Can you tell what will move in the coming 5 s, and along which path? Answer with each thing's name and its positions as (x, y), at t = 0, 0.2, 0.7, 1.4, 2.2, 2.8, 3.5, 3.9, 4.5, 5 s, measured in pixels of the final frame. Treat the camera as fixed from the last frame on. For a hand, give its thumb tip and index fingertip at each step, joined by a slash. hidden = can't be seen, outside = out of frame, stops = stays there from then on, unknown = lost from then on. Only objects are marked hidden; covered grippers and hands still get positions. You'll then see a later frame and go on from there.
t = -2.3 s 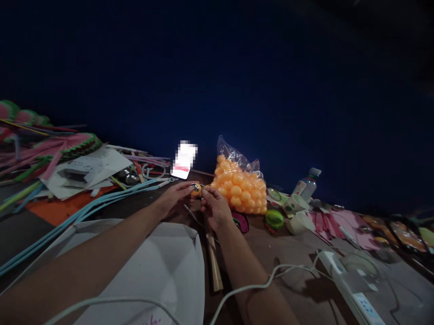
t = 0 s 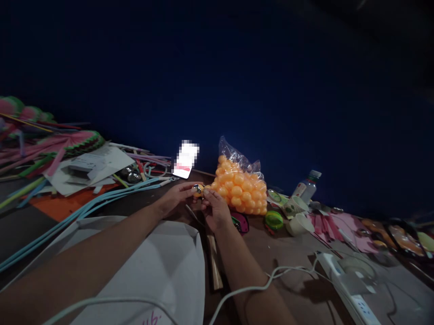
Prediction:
small orange ball with metal cap: (198, 191) (198, 191) (198, 192) (198, 193) (192, 183) (190, 182) stops
hammer with wooden handle: (212, 248) (212, 248) (212, 248) (212, 248) (212, 243) (211, 235) (209, 224) (207, 224) (208, 227) (209, 227)
left hand: (198, 190)/(202, 184) (197, 190)/(202, 184) (197, 190)/(203, 185) (197, 192)/(203, 186) (188, 180)/(195, 178) (189, 180)/(190, 179) stops
right hand: (205, 191)/(206, 191) (205, 191)/(206, 191) (204, 192)/(205, 192) (203, 193)/(205, 194) (204, 218)/(209, 210) unknown

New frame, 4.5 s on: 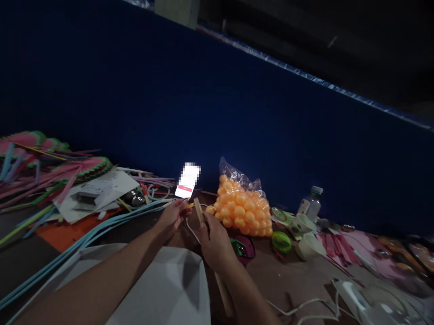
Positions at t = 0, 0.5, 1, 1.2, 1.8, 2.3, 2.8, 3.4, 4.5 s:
small orange ball with metal cap: (189, 205) (191, 205) (190, 205) (190, 205) (189, 201) (189, 203) (188, 202) (185, 194) (184, 198)
hammer with wooden handle: (212, 254) (212, 254) (212, 253) (213, 253) (214, 249) (212, 249) (212, 248) (214, 243) (212, 249)
left hand: (190, 201)/(189, 201) (190, 202)/(189, 202) (188, 202)/(189, 202) (188, 201)/(188, 201) (186, 199)/(187, 199) (186, 199)/(187, 198) (187, 199)/(188, 199) (187, 192)/(189, 189) (188, 194)/(187, 195)
right hand: (203, 224)/(199, 211) (205, 222)/(201, 211) (205, 221)/(201, 211) (205, 221)/(201, 211) (208, 220)/(206, 207) (204, 221)/(202, 210) (204, 221)/(202, 210) (209, 219)/(208, 204) (206, 228)/(206, 217)

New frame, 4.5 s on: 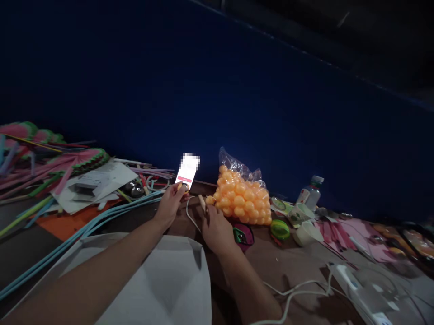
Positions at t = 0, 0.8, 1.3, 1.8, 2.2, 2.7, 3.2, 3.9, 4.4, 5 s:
small orange ball with metal cap: (183, 189) (193, 198) (194, 198) (194, 199) (194, 199) (194, 199) (194, 198) (197, 194) (201, 199) (201, 201)
hammer with wooden handle: (212, 237) (214, 246) stops
left hand: (188, 185)/(187, 185) (199, 198)/(196, 196) (198, 199)/(196, 198) (198, 199)/(196, 198) (198, 199)/(196, 198) (198, 199)/(196, 198) (198, 197)/(196, 197) (196, 193)/(199, 191) (200, 197)/(204, 195) (202, 197)/(206, 199)
right hand: (206, 217)/(206, 207) (243, 224)/(246, 230) (238, 229)/(237, 232) (238, 230)/(236, 230) (240, 232)/(237, 234) (241, 234)/(238, 235) unknown

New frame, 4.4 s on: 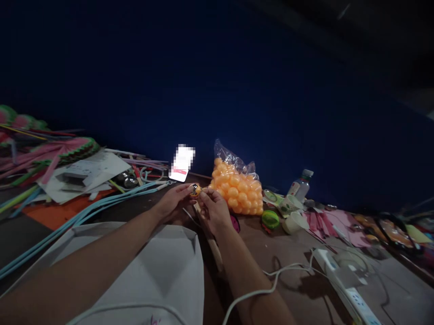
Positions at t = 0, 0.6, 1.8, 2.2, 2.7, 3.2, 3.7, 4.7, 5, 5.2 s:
small orange ball with metal cap: (195, 190) (195, 192) (196, 193) (196, 192) (197, 193) (196, 193) (196, 193) (188, 188) (186, 186) (182, 187)
hammer with wooden handle: (208, 235) (208, 235) (208, 235) (208, 235) (208, 235) (208, 235) (208, 235) (207, 234) (204, 225) (203, 219)
left hand: (194, 187)/(198, 186) (196, 188)/(200, 190) (196, 188)/(199, 191) (196, 188)/(199, 191) (197, 188)/(200, 192) (196, 188)/(200, 192) (197, 190)/(200, 194) (185, 184)/(188, 185) (183, 183)/(186, 184) (179, 181)/(182, 182)
right hand: (201, 192)/(202, 193) (200, 194)/(202, 194) (200, 194)/(201, 196) (200, 194)/(201, 196) (200, 194)/(201, 196) (200, 194)/(201, 197) (199, 195)/(201, 198) (203, 223)/(204, 216) (198, 216)/(200, 209) (199, 207)/(198, 203)

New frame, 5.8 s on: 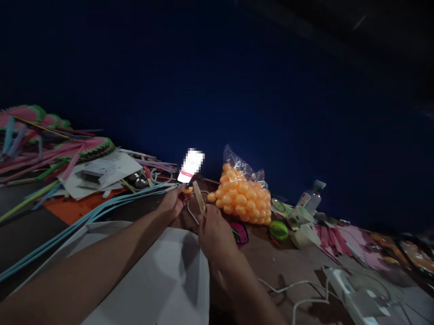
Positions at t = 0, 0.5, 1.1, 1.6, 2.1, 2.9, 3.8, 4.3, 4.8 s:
hammer with wooden handle: (210, 230) (210, 231) (211, 226) (209, 229) (209, 229) (208, 232) (210, 239) stops
magenta fruit-shaped container with green leaves: (239, 234) (239, 234) (239, 234) (239, 234) (239, 234) (239, 234) (239, 234) (235, 236) (232, 238)
right hand: (203, 217)/(202, 214) (204, 216)/(203, 212) (206, 217)/(205, 212) (203, 217)/(202, 212) (202, 217)/(201, 213) (202, 219)/(201, 215) (205, 223)/(209, 220) (243, 219)/(243, 223) (240, 233)/(233, 236)

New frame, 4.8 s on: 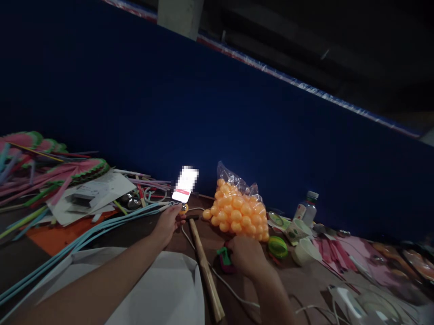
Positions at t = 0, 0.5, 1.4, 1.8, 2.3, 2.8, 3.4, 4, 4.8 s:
small orange ball with metal cap: (184, 208) (185, 210) (186, 210) (186, 210) (189, 206) (193, 208) stops
magenta fruit-shaped container with green leaves: (229, 259) (228, 259) (228, 260) (232, 256) (239, 252) stops
left hand: (184, 204)/(184, 207) (184, 206)/(184, 208) (185, 206)/(185, 209) (186, 205)/(185, 207) (188, 203)/(188, 204) (191, 205)/(194, 205) stops
right hand: (238, 253)/(231, 256) (235, 251)/(230, 254) (236, 253)/(232, 257) (236, 237)/(236, 242) (205, 201)/(206, 201) (198, 207)/(200, 206) stops

